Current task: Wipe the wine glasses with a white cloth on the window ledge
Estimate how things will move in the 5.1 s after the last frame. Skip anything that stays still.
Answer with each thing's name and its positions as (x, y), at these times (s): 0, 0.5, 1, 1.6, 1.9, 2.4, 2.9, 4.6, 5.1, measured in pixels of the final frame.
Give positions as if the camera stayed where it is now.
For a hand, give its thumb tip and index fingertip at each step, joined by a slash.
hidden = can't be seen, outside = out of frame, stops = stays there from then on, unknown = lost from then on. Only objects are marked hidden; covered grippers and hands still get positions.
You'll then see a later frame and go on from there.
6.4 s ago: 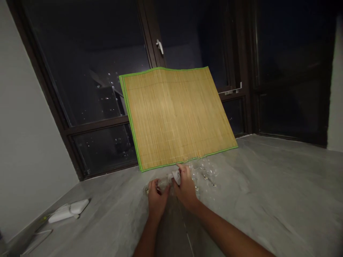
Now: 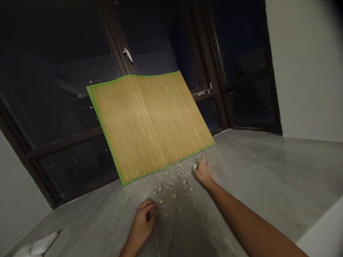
clear wine glass: (158, 191) (158, 191) (148, 193) (132, 194) (130, 192) stops
clear wine glass: (170, 186) (170, 186) (170, 186) (170, 186) (169, 185) (147, 200) (131, 201) stops
left hand: (156, 210)/(160, 208) (161, 216)/(164, 200) (153, 214)/(155, 201) (142, 217)/(144, 207) (180, 214)/(178, 198) (154, 225)/(155, 209) (137, 227)/(134, 216) (174, 254)/(172, 230) (199, 202)/(195, 189)
right hand: (196, 165)/(204, 154) (198, 171)/(200, 157) stops

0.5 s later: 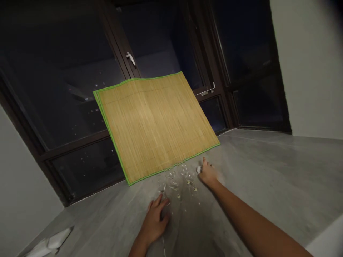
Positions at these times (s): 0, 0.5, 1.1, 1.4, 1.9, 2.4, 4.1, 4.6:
clear wine glass: (162, 190) (153, 193) (138, 194) (135, 192) stops
clear wine glass: (175, 186) (175, 186) (175, 186) (174, 186) (152, 200) (136, 201) stops
left hand: (166, 216)/(168, 200) (158, 214)/(160, 201) (148, 216)/(149, 207) (184, 214)/(182, 199) (159, 225)/(160, 209) (143, 226)/(140, 215) (179, 254)/(177, 230) (203, 203)/(199, 190)

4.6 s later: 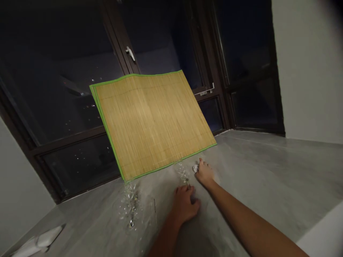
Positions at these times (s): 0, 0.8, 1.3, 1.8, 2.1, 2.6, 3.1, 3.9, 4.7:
white cloth: (196, 168) (195, 169) (196, 168) (196, 169) (196, 169) (195, 168) (196, 168) (196, 168) (186, 169)
clear wine glass: (185, 179) (142, 187) stops
clear wine glass: (181, 171) (181, 171) (181, 172) (170, 179) (150, 190) (143, 201) (135, 211) (131, 213) (165, 188)
left hand: (199, 201)/(196, 189) (156, 198)/(150, 192) (190, 194)/(187, 181) (184, 201)/(181, 192) (163, 202)/(160, 200) (155, 224)/(155, 218) (135, 227)/(132, 240) (130, 222)/(117, 219) (166, 193)/(165, 193)
right hand: (200, 170)/(201, 159) (199, 170)/(200, 159) (199, 170)/(200, 159) (199, 171)/(200, 159) (199, 172)/(201, 158) (199, 171)/(203, 155) (199, 169)/(203, 155) (199, 170)/(202, 155) (189, 170)/(195, 155)

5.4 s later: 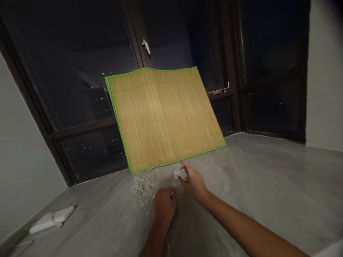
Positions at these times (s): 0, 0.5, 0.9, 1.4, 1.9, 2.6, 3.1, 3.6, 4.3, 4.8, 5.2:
white cloth: (181, 174) (180, 180) (179, 183) (177, 188) (182, 181) (178, 195) (181, 183) (183, 181) (182, 176) (177, 181) (184, 173)
clear wine glass: (143, 200) (143, 200) (143, 200) (143, 200) (143, 200) (143, 200) (143, 200) (142, 189) (150, 182) (171, 185) (170, 180)
clear wine glass: (176, 183) (175, 184) (174, 185) (172, 189) (177, 183) (173, 186) (181, 173) (183, 171) (185, 166) stops
left hand: (172, 194)/(174, 194) (165, 193)/(168, 187) (165, 192)/(167, 186) (161, 194)/(165, 186) (166, 191)/(170, 191) (174, 188)/(177, 182) (155, 187)/(157, 193) (150, 187)/(149, 190) (154, 182)/(150, 182) (173, 193)/(172, 180) (170, 188)/(166, 176)
right hand: (183, 178)/(180, 163) (184, 183)/(180, 167) (181, 182)/(179, 167) (179, 197)/(173, 170) (182, 180)/(179, 165) (177, 194)/(173, 175) (182, 182)/(184, 170) (185, 180)/(189, 170) (186, 177)/(188, 164) (181, 182)/(178, 167) (189, 176)/(186, 162)

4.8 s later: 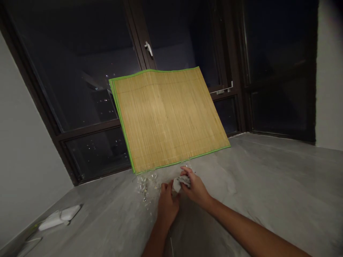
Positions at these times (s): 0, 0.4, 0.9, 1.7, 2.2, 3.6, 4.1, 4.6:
white cloth: (181, 182) (188, 174) (184, 179) (182, 182) (181, 181) (185, 178) (181, 212) (185, 201)
clear wine glass: (175, 186) (174, 181) (177, 182) (177, 184) (176, 183) (176, 180) (175, 179) (187, 175)
left hand: (176, 194)/(175, 180) (173, 189)/(169, 177) (173, 190)/(169, 178) (176, 188)/(171, 179) (180, 193)/(175, 182) (167, 183)/(169, 183) (142, 192)/(135, 191) (147, 190)/(142, 189)
right hand: (184, 183)/(181, 168) (192, 176)/(189, 163) (184, 181)/(185, 167) (184, 179)/(184, 170) (184, 179)/(182, 171) (187, 177)/(189, 168) (185, 208)/(171, 192) (188, 196)/(185, 188)

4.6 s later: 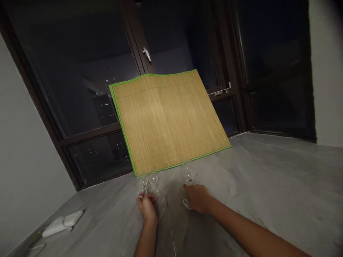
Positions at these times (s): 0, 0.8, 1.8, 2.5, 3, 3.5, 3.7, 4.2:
white cloth: (186, 204) (177, 206) (178, 189) (178, 188) (180, 186) (186, 178) (186, 179) (181, 200)
clear wine glass: (145, 190) (153, 188) (173, 190) (173, 190) (174, 189) (168, 186) (169, 185) (174, 180)
left hand: (149, 194)/(144, 192) (159, 192)/(155, 184) (170, 198)/(170, 184) (169, 199)/(172, 189) (178, 197)/(172, 182) (172, 187)/(169, 184) (173, 187)/(170, 183) (157, 189)/(155, 187)
right hand: (190, 199)/(186, 191) (184, 201)/(172, 186) (186, 191)/(178, 176) (185, 189)/(178, 177) (183, 185)/(181, 175) (186, 178)/(187, 167) (186, 179)/(187, 168) (183, 201)/(174, 194)

